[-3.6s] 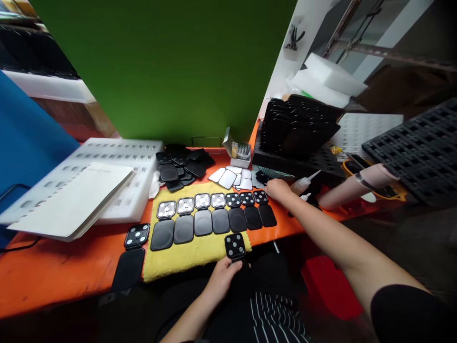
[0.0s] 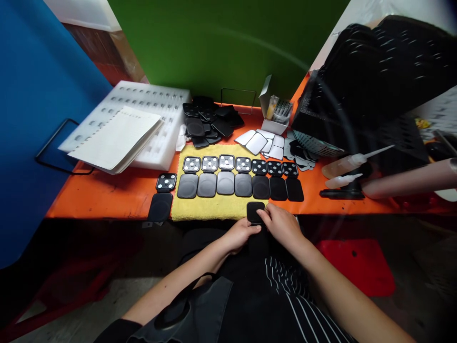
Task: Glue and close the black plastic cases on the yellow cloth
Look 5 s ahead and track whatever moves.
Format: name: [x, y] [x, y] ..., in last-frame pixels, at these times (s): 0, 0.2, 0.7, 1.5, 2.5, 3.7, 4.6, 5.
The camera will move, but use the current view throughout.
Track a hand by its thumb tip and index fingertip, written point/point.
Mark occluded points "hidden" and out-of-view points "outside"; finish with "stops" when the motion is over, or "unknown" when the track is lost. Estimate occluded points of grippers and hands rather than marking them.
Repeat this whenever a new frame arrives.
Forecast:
black hinged plastic case: [256, 223] [256, 223] [256, 223] [225, 226] [231, 220] stops
dark square mirror insert: [255, 212] [255, 211] [255, 211] [221, 207] [229, 210] stops
left hand: [264, 230]/[267, 226] [264, 229]/[268, 225] [264, 228]/[269, 222] [224, 212]/[230, 213] [235, 218]/[236, 216] [229, 216]/[232, 216] [229, 213]/[229, 215] [217, 210]/[218, 209]
right hand: [260, 211]/[267, 218] [262, 214]/[265, 217] [269, 220]/[260, 216] [230, 241]/[229, 245] [254, 206]/[253, 213] [239, 233]/[236, 217] [240, 230]/[236, 217] [238, 232]/[232, 224]

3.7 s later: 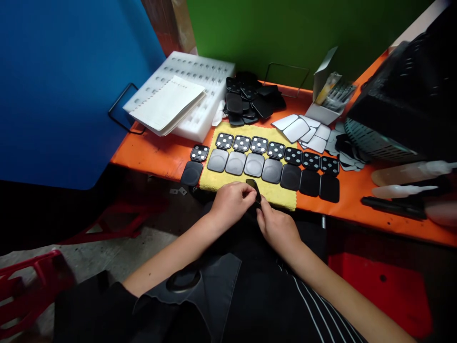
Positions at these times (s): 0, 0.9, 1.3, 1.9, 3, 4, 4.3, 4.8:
black hinged plastic case: [256, 198] [257, 198] [255, 200] [252, 195] [244, 199] [243, 195] [244, 194] [246, 188]
dark square mirror insert: [253, 188] [254, 188] [252, 189] [248, 183] [241, 188] [239, 186] [242, 184] [243, 176]
left hand: [255, 193]/[257, 195] [255, 190]/[255, 192] [245, 184]/[246, 183] [253, 189]/[255, 189] [216, 205]/[219, 216] [238, 189]/[239, 192] [240, 184]/[241, 185] [237, 181]/[238, 180]
right hand: [260, 212]/[259, 197] [261, 210]/[259, 198] [260, 210]/[255, 202] [256, 209]/[255, 194] [249, 210]/[247, 199] [253, 206]/[248, 193] [251, 204]/[248, 194] [252, 197]/[249, 188]

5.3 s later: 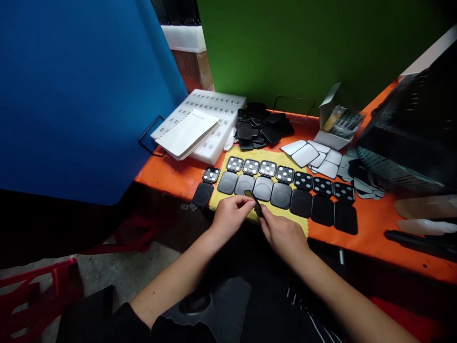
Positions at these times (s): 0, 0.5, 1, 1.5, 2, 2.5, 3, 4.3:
black hinged plastic case: [258, 210] [251, 212] [249, 215] [202, 193] [204, 182] stops
black hinged plastic case: [208, 184] [208, 184] [205, 185] [142, 196] [194, 204] [278, 224] [287, 240] [291, 235]
dark square mirror insert: [254, 200] [247, 200] [248, 202] [206, 183] [206, 174] stops
left hand: [254, 203]/[255, 203] [221, 191]/[223, 196] [212, 188]/[200, 177] [148, 197]/[150, 187] [200, 206]/[206, 199] [288, 233]/[292, 232] [299, 249]/[304, 248] [300, 244]/[303, 239]
right hand: [264, 220]/[261, 208] [257, 222]/[254, 211] [249, 223]/[251, 209] [196, 202]/[199, 204] [221, 218]/[222, 219] [361, 177]/[355, 179] [369, 169]/[366, 174] [328, 236]/[331, 242]

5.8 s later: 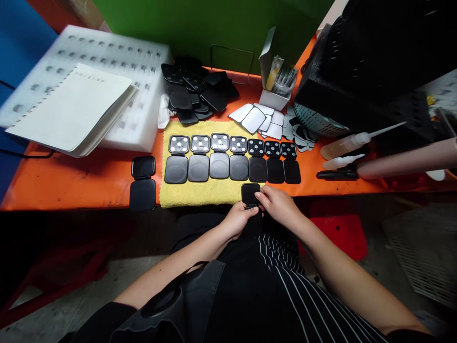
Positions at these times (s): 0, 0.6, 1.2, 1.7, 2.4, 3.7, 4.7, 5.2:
black hinged plastic case: [251, 205] [251, 204] [238, 216] [136, 207] [111, 190] [104, 177] stops
dark square mirror insert: [251, 193] [251, 193] [236, 203] [128, 193] [109, 177] [107, 170] stops
left hand: [263, 209]/[264, 208] [262, 208]/[265, 203] [240, 224]/[245, 217] [140, 213]/[136, 192] [107, 192]/[92, 177] [198, 182]/[201, 174] [212, 169]/[216, 161] [265, 96]/[259, 88]
right hand: [259, 194]/[263, 203] [267, 206]/[260, 196] [248, 196]/[240, 186] [171, 208]/[163, 204] [198, 206]/[193, 202] [266, 79]/[274, 75] [281, 178]/[281, 166] [293, 179]/[298, 169]

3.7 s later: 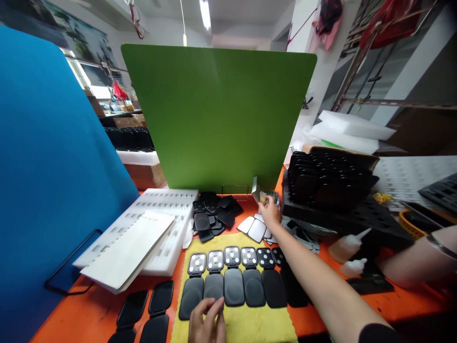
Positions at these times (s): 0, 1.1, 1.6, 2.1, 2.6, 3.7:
yellow wrapped packet: [264, 198] [264, 198] [264, 198] [263, 197] [255, 189] outside
left hand: [218, 314]/[222, 301] [232, 294]/[235, 283] [263, 215]/[258, 209] [267, 203]/[262, 205] [258, 189]/[255, 190] outside
right hand: [261, 203]/[265, 199] [304, 298]/[298, 281] [319, 299]/[318, 283] [322, 300]/[315, 289] [320, 301]/[314, 290] outside

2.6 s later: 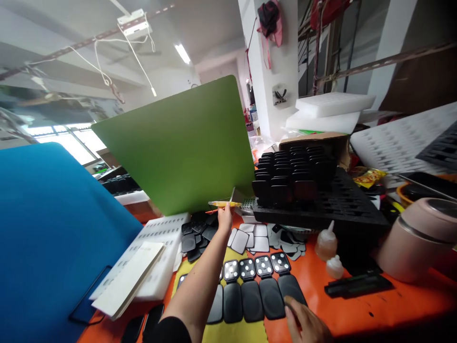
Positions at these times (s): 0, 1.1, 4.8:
yellow wrapped packet: [225, 204] outside hidden
left hand: [228, 202]/[228, 203] outside unknown
right hand: [290, 312]/[286, 300] outside outside

